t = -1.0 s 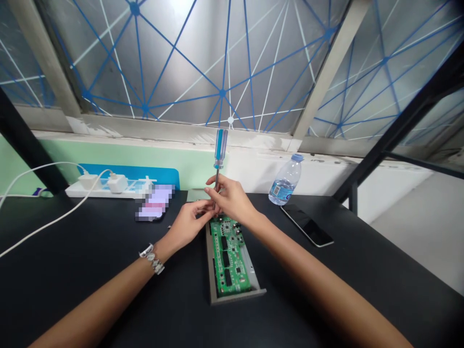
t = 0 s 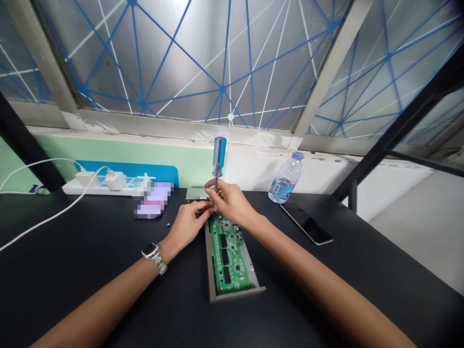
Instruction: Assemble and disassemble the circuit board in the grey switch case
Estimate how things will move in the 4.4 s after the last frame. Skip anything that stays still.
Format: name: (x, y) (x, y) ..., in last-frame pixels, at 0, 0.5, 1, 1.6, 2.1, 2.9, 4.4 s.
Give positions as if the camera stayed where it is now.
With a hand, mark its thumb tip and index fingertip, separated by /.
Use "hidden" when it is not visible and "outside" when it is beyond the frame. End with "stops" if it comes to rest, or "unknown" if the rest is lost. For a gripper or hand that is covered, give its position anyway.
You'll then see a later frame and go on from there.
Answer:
left hand: (213, 209)/(219, 206) (214, 209)/(219, 208) (215, 210)/(218, 208) (212, 229)/(217, 209) stops
right hand: (207, 191)/(205, 191) (207, 184)/(215, 186) (210, 174)/(226, 184) (214, 174)/(226, 184) (214, 175)/(222, 183) (214, 177)/(221, 183) (208, 172)/(222, 187)

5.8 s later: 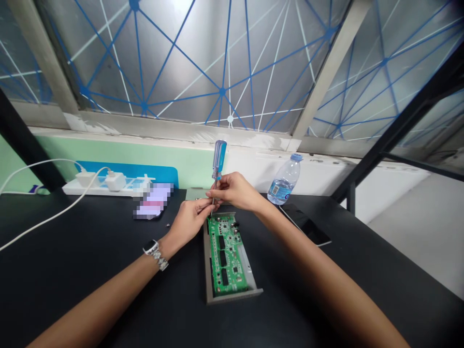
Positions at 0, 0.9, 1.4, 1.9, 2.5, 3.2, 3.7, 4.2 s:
left hand: (216, 206)/(222, 204) (220, 204)/(218, 204) (222, 203)/(220, 207) (215, 205)/(216, 203) (219, 205)/(220, 207) (219, 205)/(216, 214) (215, 206)/(215, 206) (221, 205)/(220, 208)
right hand: (205, 195)/(215, 198) (212, 191)/(210, 193) (205, 190)/(209, 193) (212, 190)/(211, 191) (206, 190)/(212, 191) (202, 194)/(205, 195) (211, 193)/(212, 191) (206, 192)/(212, 193)

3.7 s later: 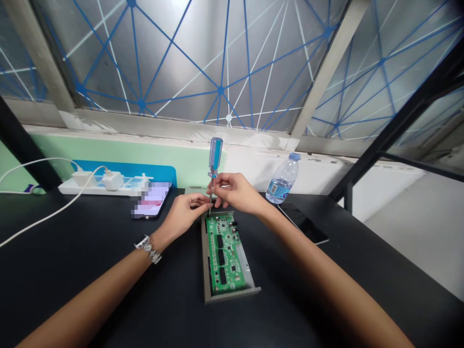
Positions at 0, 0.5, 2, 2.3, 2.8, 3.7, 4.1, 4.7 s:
blue-handled screwdriver: (212, 179) (214, 180) (257, 208) (257, 211) (255, 214) (258, 216) (258, 219) (261, 215)
small screw: hidden hidden (207, 231) (209, 229) (209, 228) (209, 230) (209, 233) (178, 211)
left hand: (213, 205)/(214, 205) (219, 204)/(218, 208) (203, 232)/(205, 229) (205, 232)/(207, 234) (205, 231)/(208, 233) (202, 233)/(206, 235) (203, 235)/(208, 238) (175, 212)/(174, 215)
right hand: (209, 192)/(211, 190) (205, 191)/(210, 192) (242, 211)/(249, 210) (242, 213)/(249, 213) (241, 215)/(246, 215) (242, 212)/(246, 220) (241, 214)/(245, 224) (245, 208)/(245, 216)

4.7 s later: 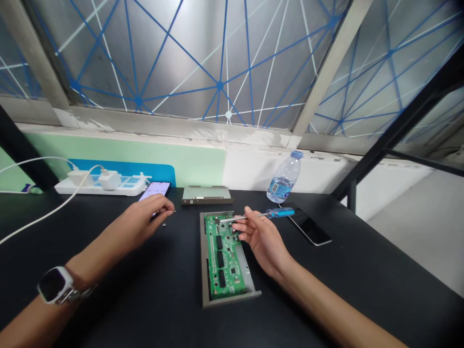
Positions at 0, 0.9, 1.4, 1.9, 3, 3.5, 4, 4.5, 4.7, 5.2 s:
blue-handled screwdriver: (261, 216) (253, 217) (265, 210) (289, 197) (220, 166) (221, 175) (221, 178) stops
grey switch case with green circuit board: (225, 256) (225, 256) (230, 258) (220, 267) (218, 253) stops
small screw: (175, 212) hidden hidden (165, 227) stops
left hand: (172, 213)/(171, 215) (168, 223)/(173, 219) (203, 258)/(206, 247) (240, 248)/(240, 251) (209, 211)/(216, 204) (216, 209)/(222, 208) (215, 210)/(218, 209) (215, 211)/(217, 210) (214, 211)/(217, 210) (204, 213)/(214, 210)
right hand: (244, 209)/(245, 216) (237, 213)/(235, 227) (249, 206)/(247, 218) (275, 191)/(273, 200) (209, 180)/(210, 181) (211, 185)/(211, 187) (211, 188)/(210, 191) (213, 175)/(227, 180) (213, 173)/(228, 182) (210, 175)/(226, 183)

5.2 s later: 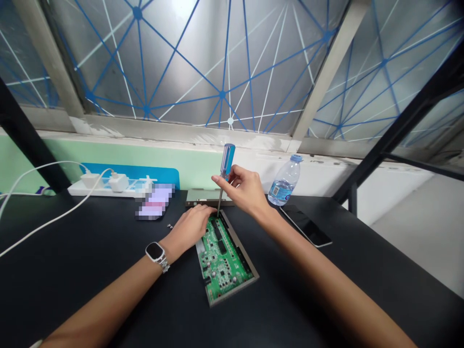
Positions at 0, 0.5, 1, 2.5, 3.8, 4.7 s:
left hand: (208, 215)/(218, 212) (207, 216)/(218, 214) (208, 216)/(219, 214) (226, 205)/(230, 207) (224, 206)/(225, 206) (223, 207)/(224, 206)
right hand: (214, 178)/(229, 185) (213, 178)/(230, 186) (217, 178)/(220, 181) (218, 191)/(221, 197) (218, 191)/(219, 190) (220, 190)/(220, 192)

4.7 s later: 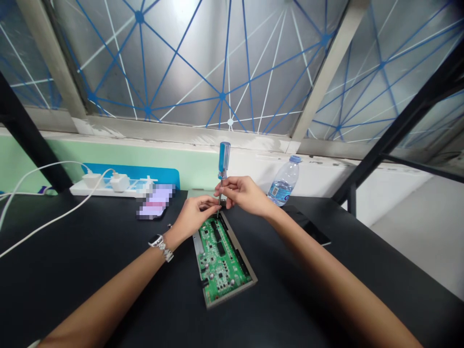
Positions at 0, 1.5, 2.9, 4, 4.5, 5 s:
blue-handled screwdriver: (222, 181) (224, 183) (239, 173) (256, 217) stops
left hand: (222, 207)/(223, 206) (225, 208)/(224, 212) (213, 215)/(212, 211) (206, 233)/(208, 238) (205, 229)/(208, 229) (206, 231)/(208, 233)
right hand: (219, 190)/(219, 192) (214, 195)/(214, 194) (226, 188)/(227, 190) (241, 220)/(245, 220) (245, 218)/(249, 216) (243, 220)/(245, 216)

